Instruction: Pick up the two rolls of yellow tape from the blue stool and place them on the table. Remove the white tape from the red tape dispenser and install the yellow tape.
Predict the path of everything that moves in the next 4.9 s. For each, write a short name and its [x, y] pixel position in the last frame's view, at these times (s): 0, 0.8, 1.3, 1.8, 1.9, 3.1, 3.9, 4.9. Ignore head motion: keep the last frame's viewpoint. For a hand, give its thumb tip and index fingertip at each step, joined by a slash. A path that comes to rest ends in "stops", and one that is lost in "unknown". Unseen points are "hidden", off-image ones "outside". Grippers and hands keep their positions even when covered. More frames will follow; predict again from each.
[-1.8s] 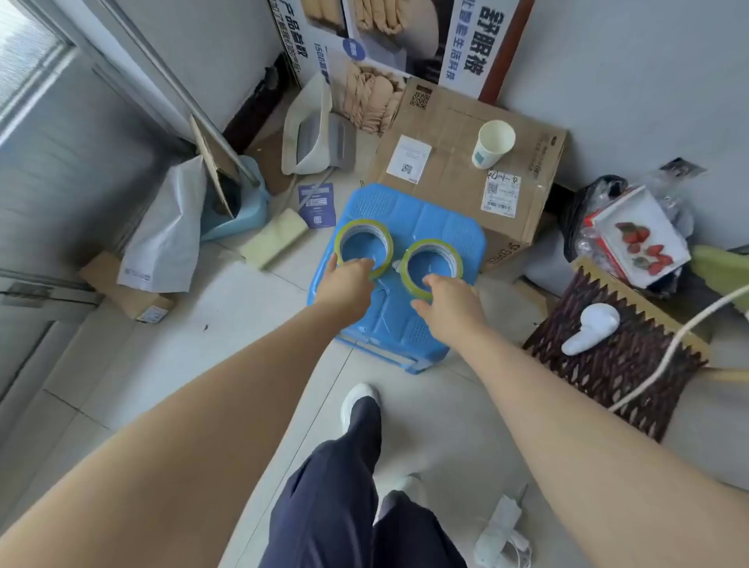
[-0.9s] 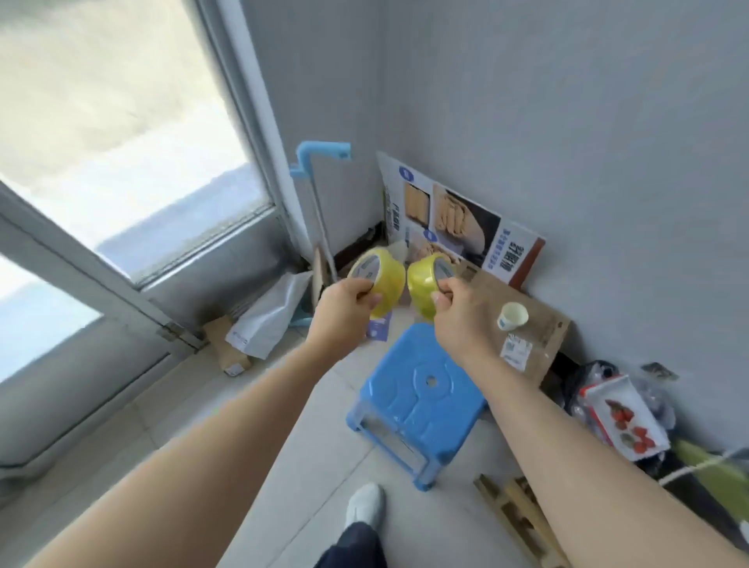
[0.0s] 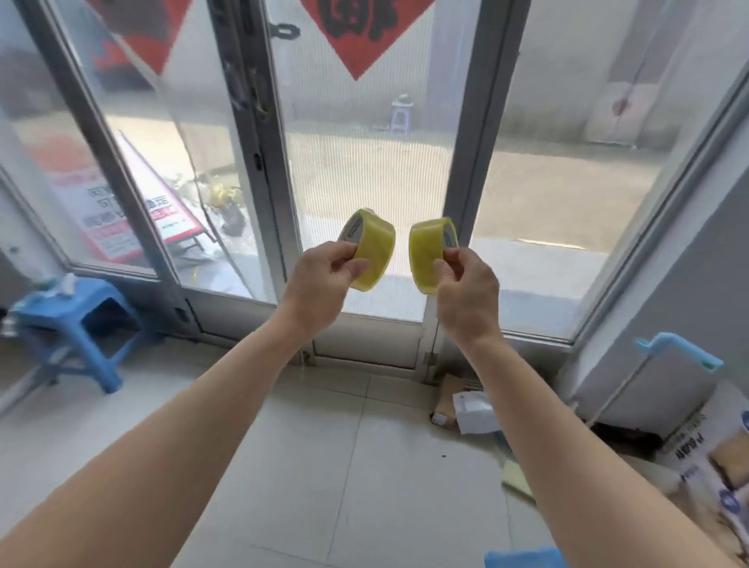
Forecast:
yellow tape roll: [367, 248] [77, 202] outside outside outside outside outside outside
yellow tape roll: [433, 254] [151, 175] outside outside outside outside outside outside
left hand: [362, 261]/[369, 254] [76, 216]/[79, 209] outside outside outside outside outside outside
right hand: [440, 258]/[434, 253] [170, 183]/[157, 182] outside outside outside outside outside outside

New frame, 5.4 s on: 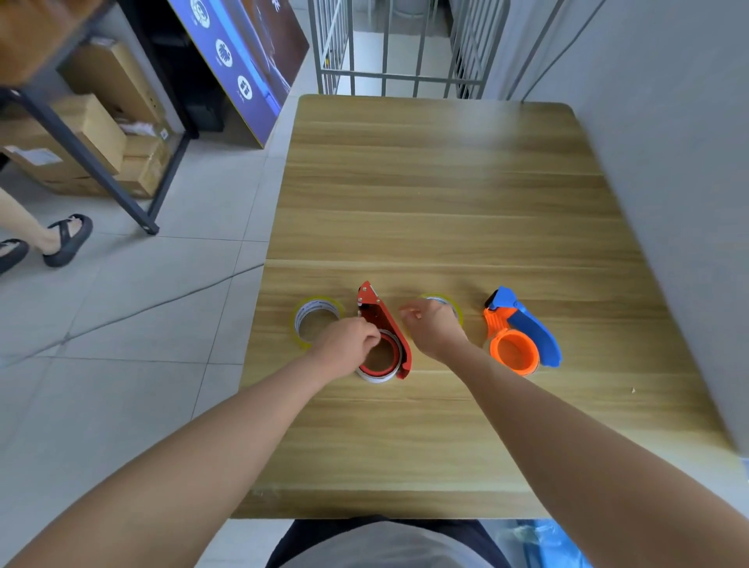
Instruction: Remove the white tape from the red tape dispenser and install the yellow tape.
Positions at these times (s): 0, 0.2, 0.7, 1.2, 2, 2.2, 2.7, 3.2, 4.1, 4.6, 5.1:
yellow tape roll: [318, 322] [318, 322] [318, 322] [318, 322] [318, 322] [318, 322] [318, 322] [319, 323] [316, 197] [327, 195] [334, 202]
red tape dispenser: [384, 331] [385, 329] [381, 312] [389, 265] [415, 233] [428, 227] [437, 262] [424, 272] [407, 195] [411, 149] [408, 158]
white tape roll: [377, 361] [379, 367] [371, 338] [372, 283] [357, 234] [357, 271] [377, 361] stops
left hand: [372, 337]/[372, 344] [398, 345]/[378, 358] [380, 323]/[369, 335] [371, 265]/[370, 275] [343, 227]/[343, 223] [347, 276]/[351, 269] [359, 371]/[358, 382] [327, 350]/[321, 341] [303, 217]/[313, 203] [312, 152]/[325, 165] [336, 164]/[339, 175]
right hand: [414, 314]/[406, 322] [412, 313]/[407, 315] [399, 283]/[405, 315] [377, 230]/[372, 268] [386, 245]/[408, 239] [398, 236]/[433, 232] [412, 277]/[438, 270] [403, 286]/[430, 277] [377, 212]/[412, 198] [380, 171]/[418, 150] [375, 179]/[413, 157]

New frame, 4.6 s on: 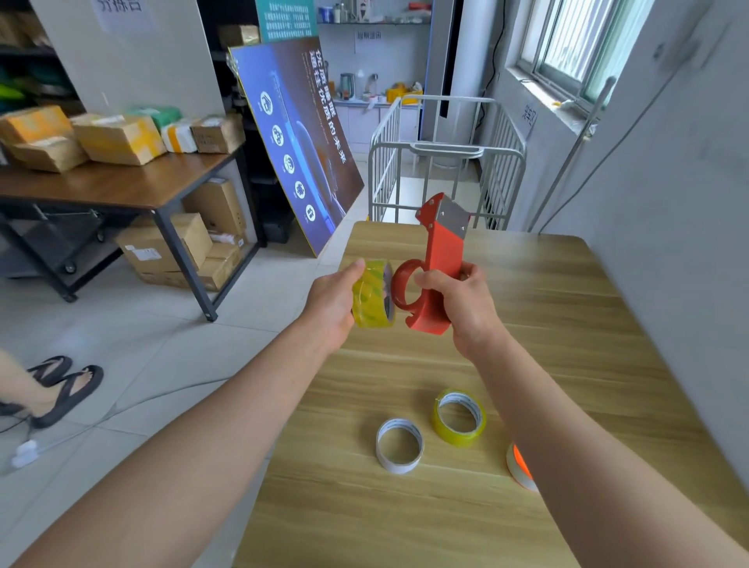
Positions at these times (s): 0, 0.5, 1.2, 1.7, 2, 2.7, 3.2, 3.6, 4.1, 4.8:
yellow tape roll: [372, 293] [378, 298] [377, 302] [387, 303] [388, 313] [381, 315] [382, 302] [385, 319] [377, 318] [380, 327]
red tape dispenser: [437, 265] [434, 271] [428, 276] [425, 282] [422, 289] [414, 298] [420, 290] [416, 297] [411, 298] [416, 313]
left hand: [366, 263]/[374, 272] [382, 272]/[383, 279] [373, 264]/[375, 279] [391, 283]/[389, 282] [405, 285]/[403, 289] [399, 295]/[394, 295] [402, 280]/[370, 277] [403, 304]/[403, 282] [386, 310]/[388, 293] [383, 315]/[394, 300]
right hand: [413, 278]/[442, 266] [409, 283]/[438, 270] [404, 289]/[433, 275] [401, 292]/[428, 281] [400, 296]/[421, 293] [392, 309]/[411, 298] [397, 308]/[412, 289] [399, 326]/[394, 298] [399, 321]/[386, 296] [420, 332]/[391, 304]

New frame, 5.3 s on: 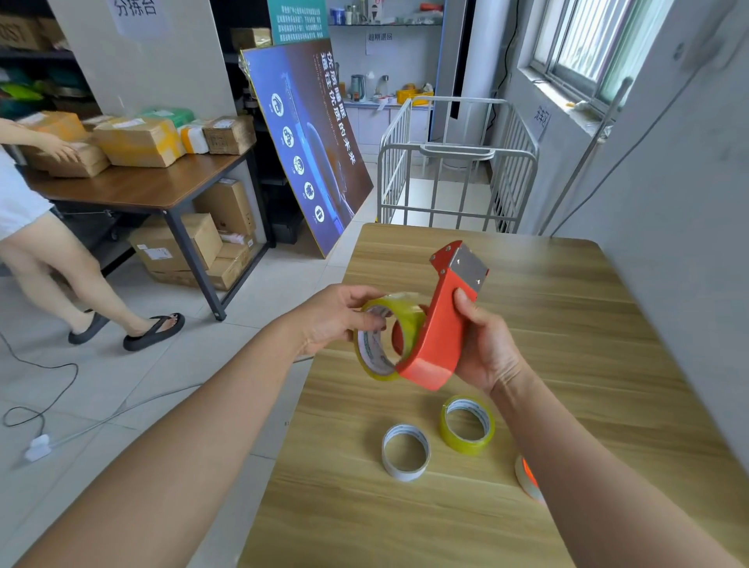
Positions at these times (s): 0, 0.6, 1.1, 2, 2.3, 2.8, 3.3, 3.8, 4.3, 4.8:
yellow tape roll: [390, 337] [373, 308] hidden hidden [386, 368] [384, 382] [384, 389] [398, 406] [426, 426] [420, 410]
red tape dispenser: [444, 317] [430, 301] [410, 322] [404, 352] [411, 357] [408, 365] [405, 371] [413, 381] [421, 393] [433, 398]
left hand: [384, 326]/[394, 300] [382, 295]/[382, 293] [394, 323]/[399, 303] [391, 318]/[394, 319] [382, 336]/[395, 338] [376, 357]/[381, 357] [365, 361]/[369, 353] [359, 337]/[373, 327] [352, 310]/[354, 301] [317, 274]/[322, 263]
right hand: [446, 288]/[420, 299] [440, 276]/[420, 271] [429, 294]/[390, 290] [398, 362]/[380, 327] [405, 356]/[383, 334] [404, 381]/[378, 345] [398, 382]/[374, 347] [397, 367]/[380, 358] [406, 383]/[393, 382] [413, 396]/[408, 389]

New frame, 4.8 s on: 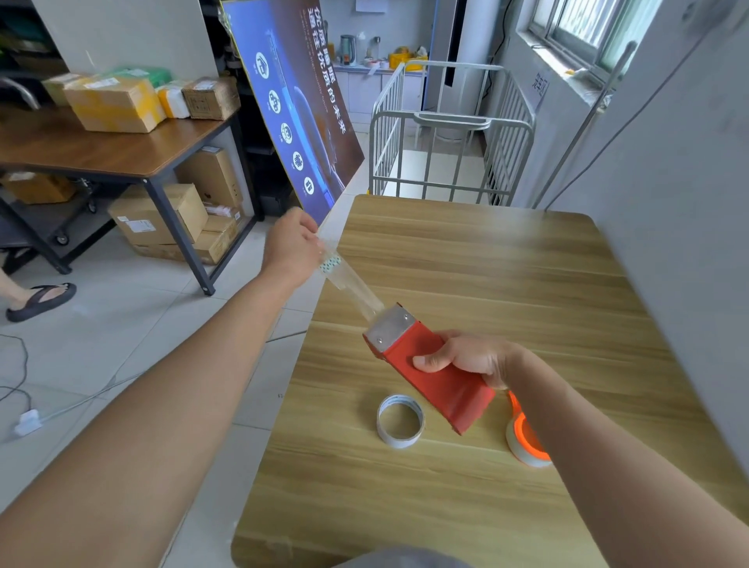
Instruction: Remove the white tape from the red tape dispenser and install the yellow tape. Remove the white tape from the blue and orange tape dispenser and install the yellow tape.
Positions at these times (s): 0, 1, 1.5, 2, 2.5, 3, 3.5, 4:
yellow tape roll: [417, 380] [409, 361] [415, 361] [411, 365] stops
red tape dispenser: [428, 368] [380, 336] [379, 346] [373, 353] [387, 351] stops
blue and orange tape dispenser: [527, 430] [527, 430] [527, 430] [527, 430] [527, 430] [527, 430] [527, 430] [594, 420]
white tape roll with green-printed core: [527, 449] [527, 449] [527, 449] [527, 449] [527, 449] [527, 449] [527, 449] [542, 444]
left hand: [311, 243]/[316, 231] [341, 331]/[349, 330] [334, 373]/[339, 370] [314, 372]/[319, 368] [325, 327]/[331, 326] [480, 321]/[487, 323] [543, 416]/[552, 424] [546, 446]/[542, 437]
right hand: [410, 366]/[404, 359] [376, 340]/[384, 320] [380, 365]/[381, 327] [360, 332]/[367, 327] [379, 309]/[389, 307] [526, 316]/[533, 319] [581, 396]/[577, 408] [600, 423]/[595, 431]

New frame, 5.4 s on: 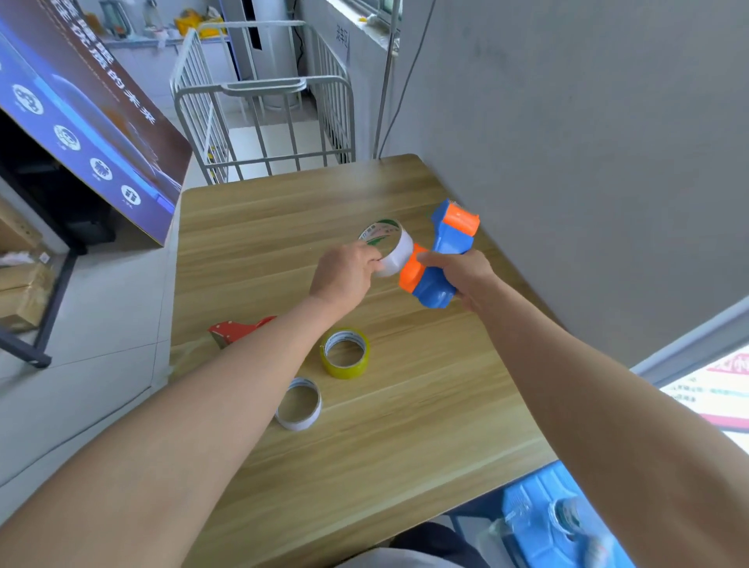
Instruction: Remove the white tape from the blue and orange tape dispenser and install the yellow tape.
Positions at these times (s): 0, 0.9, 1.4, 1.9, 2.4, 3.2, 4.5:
yellow tape roll: [344, 353] [340, 353] [355, 309] [330, 234] [293, 222] [274, 219] [255, 231]
blue and orange tape dispenser: [442, 255] [452, 291] [431, 279] [392, 221] [357, 203] [328, 205] [324, 217]
white tape roll with green-printed core: [386, 247] [410, 361] stops
left hand: [374, 259]/[371, 268] [380, 355]/[380, 340] [346, 318]/[346, 313] [312, 223]/[317, 229] [287, 230]/[294, 221] [269, 222]/[280, 219] [254, 237]/[231, 202]
right hand: [415, 256]/[432, 258] [432, 295]/[440, 293] [409, 285]/[417, 282] [369, 230]/[381, 224] [334, 215]/[350, 206] [305, 222]/[321, 204] [307, 238]/[319, 214]

